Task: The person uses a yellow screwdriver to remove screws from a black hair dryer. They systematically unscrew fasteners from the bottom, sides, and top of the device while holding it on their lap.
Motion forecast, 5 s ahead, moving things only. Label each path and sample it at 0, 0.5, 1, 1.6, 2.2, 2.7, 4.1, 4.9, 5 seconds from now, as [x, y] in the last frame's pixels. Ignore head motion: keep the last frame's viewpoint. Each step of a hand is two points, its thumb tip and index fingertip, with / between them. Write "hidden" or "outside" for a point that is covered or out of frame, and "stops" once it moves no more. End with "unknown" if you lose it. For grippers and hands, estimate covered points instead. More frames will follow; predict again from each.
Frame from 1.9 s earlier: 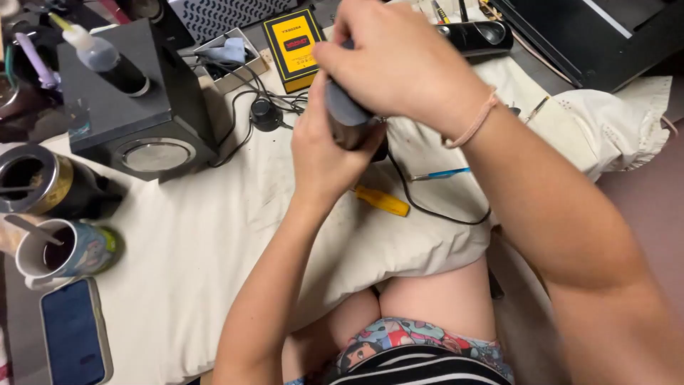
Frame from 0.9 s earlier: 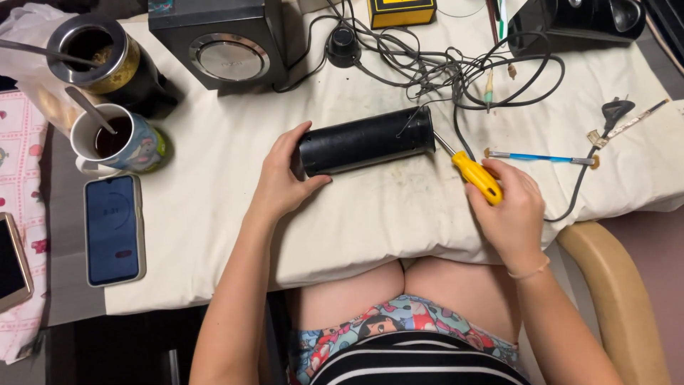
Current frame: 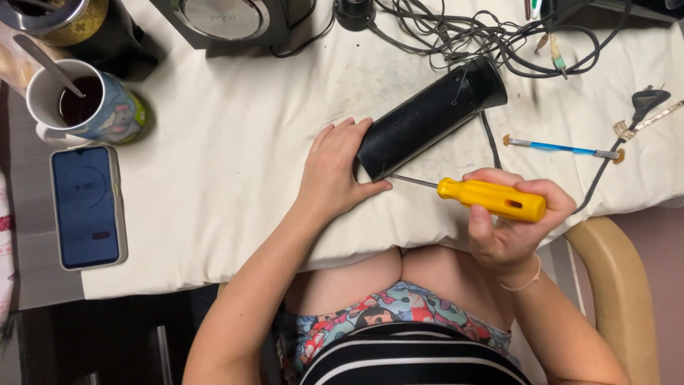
black oblong speaker with stand: [430, 118] [412, 103] [402, 87] [410, 82] [404, 82] [384, 59] [421, 5] stops
yellow screwdriver: [470, 192] [430, 194] [415, 201] [418, 191] [416, 172] [494, 84] outside [538, 38] [530, 38]
left hand: [391, 188]/[370, 123] [363, 165]/[359, 103] [366, 151]/[344, 115] [371, 128]/[357, 112] [363, 118]/[351, 106] [301, 32]/[363, 4] outside outside outside
right hand: [478, 204]/[522, 189] [431, 210]/[466, 202] [414, 220]/[424, 193] [414, 208]/[419, 189] [421, 194]/[423, 166] [516, 85]/[495, 87] [527, 32]/outside [534, 64]/[580, 100] [530, 80]/[557, 56]

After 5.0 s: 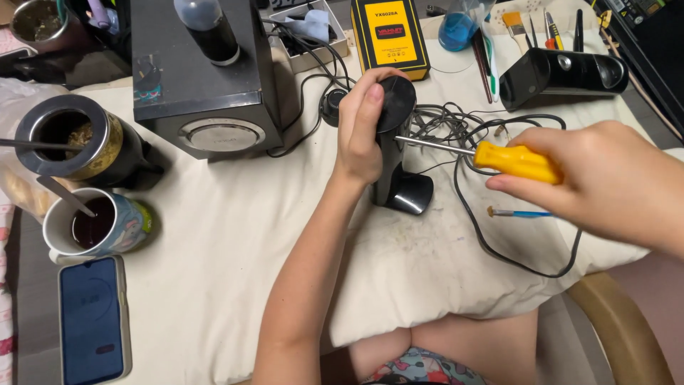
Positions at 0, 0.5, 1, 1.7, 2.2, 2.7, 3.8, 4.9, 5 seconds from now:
yellow screwdriver: [491, 156] [501, 165] [508, 164] [514, 153] [518, 162] [511, 150] [511, 161] [509, 161] [517, 162]
left hand: [377, 87]/[407, 84] [375, 89]/[408, 84] [381, 93]/[410, 82] [376, 89]/[404, 80] [391, 96]/[416, 84] [385, 91]/[411, 83] [384, 93]/[417, 83] stops
right hand: [497, 189]/[517, 164] [511, 162]/[484, 202] [557, 146]/[514, 165] [548, 171]/[537, 148] [557, 155]/[527, 143] [527, 178]/[553, 135] [600, 127]/[538, 137] [566, 142]/[530, 139] [550, 173]/[546, 139]

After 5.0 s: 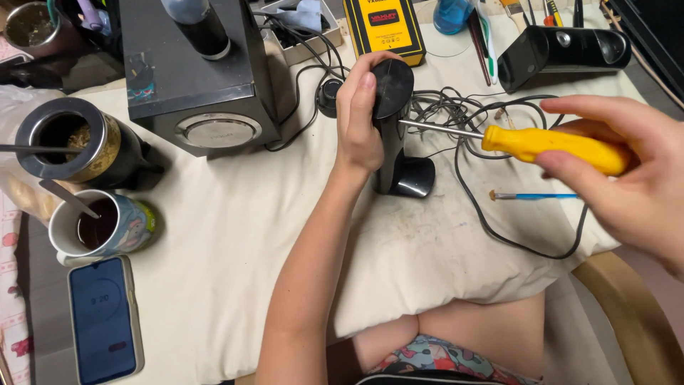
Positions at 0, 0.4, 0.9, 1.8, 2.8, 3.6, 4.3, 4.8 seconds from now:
black oblong speaker with stand: [394, 130] [389, 129] [391, 129] [394, 130] [428, 126] [418, 130] stops
yellow screwdriver: [513, 141] [493, 143] [509, 138] [525, 143] [503, 195] [447, 214] [456, 216] [520, 210]
small black screw: hidden hidden hidden hidden hidden [387, 188] [342, 188] [310, 187]
left hand: [369, 78]/[401, 63] [362, 76]/[395, 62] [366, 78]/[398, 62] [370, 79]/[401, 64] [419, 110]/[380, 53] [384, 199]/[372, 178] [307, 190]/[306, 189] [465, 149]/[412, 59]
right hand: [547, 150]/[541, 115] [570, 126]/[521, 124] [551, 150]/[558, 104] [536, 163]/[547, 127] [524, 207]/[512, 191] [468, 221]/[457, 208] [476, 225]/[463, 212] [531, 237]/[526, 212]

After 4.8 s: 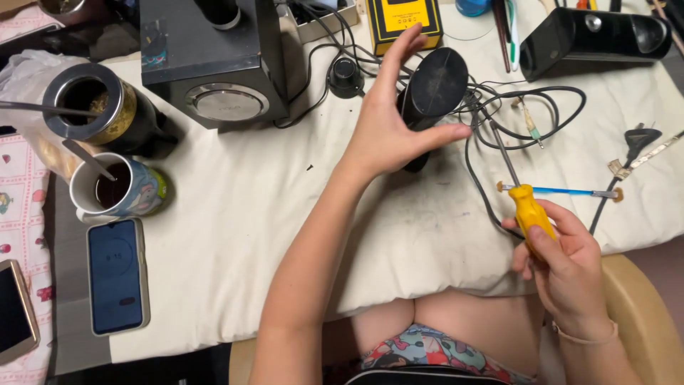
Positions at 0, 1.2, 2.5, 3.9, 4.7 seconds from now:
black oblong speaker with stand: [429, 107] [401, 123] [404, 122] [406, 138] [387, 172]
yellow screwdriver: [524, 201] [519, 134] [526, 113] [517, 121] [436, 262]
left hand: [462, 129]/[415, 33] [401, 99]/[431, 71] [409, 96]/[432, 66] [388, 163]/[390, 93] [378, 237]/[357, 184]
right hand: [532, 229]/[529, 203] [543, 130]/[515, 161] [578, 98]/[555, 90] [537, 142]/[553, 88] [454, 257]/[446, 289]

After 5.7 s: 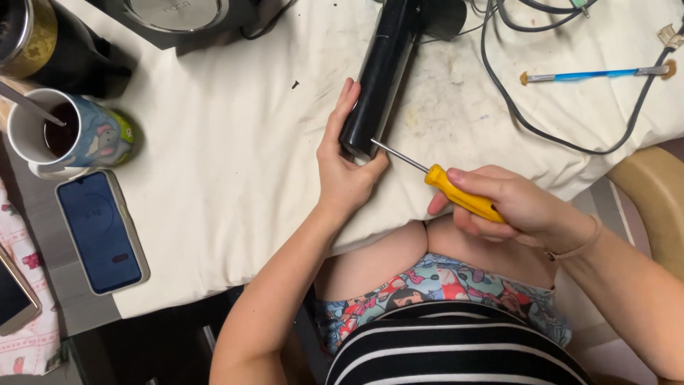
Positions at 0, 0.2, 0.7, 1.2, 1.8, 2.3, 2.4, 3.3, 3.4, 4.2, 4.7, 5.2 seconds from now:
black oblong speaker with stand: [385, 73] [384, 75] [377, 66] [380, 63] [377, 60] [379, 59] [377, 59] [376, 60] [380, 62] stops
yellow screwdriver: [441, 181] [443, 171] [433, 168] [437, 174] [450, 159] [453, 155] [447, 164] [455, 147] [452, 154] [453, 156] [474, 151] [461, 153]
left hand: [377, 148]/[356, 85] [377, 150]/[356, 86] [382, 133]/[350, 84] [376, 126]/[350, 85] [387, 131]/[349, 83] [389, 134]/[351, 85] [384, 129]/[350, 85] [397, 144]/[354, 85] stops
right hand: [455, 166]/[436, 208] [445, 180]/[446, 193] [437, 205]/[447, 166] [480, 179]/[464, 206] [489, 162]/[480, 136] [494, 169]/[498, 162] [480, 179]/[487, 167] [468, 166]/[473, 154] [467, 171]/[484, 151] [481, 152]/[461, 171] [510, 156]/[508, 151] [479, 171]/[486, 143]

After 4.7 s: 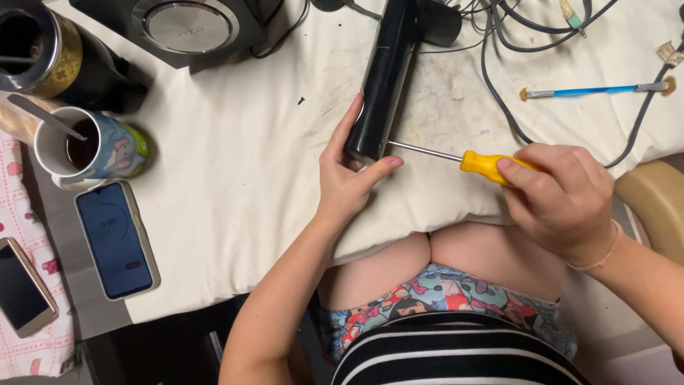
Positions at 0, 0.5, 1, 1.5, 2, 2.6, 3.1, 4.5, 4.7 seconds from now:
black oblong speaker with stand: [387, 77] [386, 77] [380, 79] [384, 80] [375, 74] [374, 79] [376, 78] [373, 76] [379, 74]
yellow screwdriver: [472, 163] [460, 165] [447, 177] [466, 163] [438, 163] [446, 165] [451, 159] [485, 148] [413, 141]
left hand: [400, 159]/[359, 99] [397, 156]/[359, 99] [385, 145]/[353, 100] [403, 157]/[361, 100] [373, 138]/[344, 96] [385, 144]/[347, 97] [383, 147]/[350, 98] [350, 144]/[330, 105] [363, 150]/[341, 110]
right hand: [508, 168]/[506, 164] [477, 182]/[484, 156] [457, 196]/[472, 163] [487, 185]/[480, 154] [449, 183]/[445, 173] [474, 176]/[457, 166] [456, 173]/[460, 159] [446, 162]/[466, 150] [409, 154]/[417, 143]

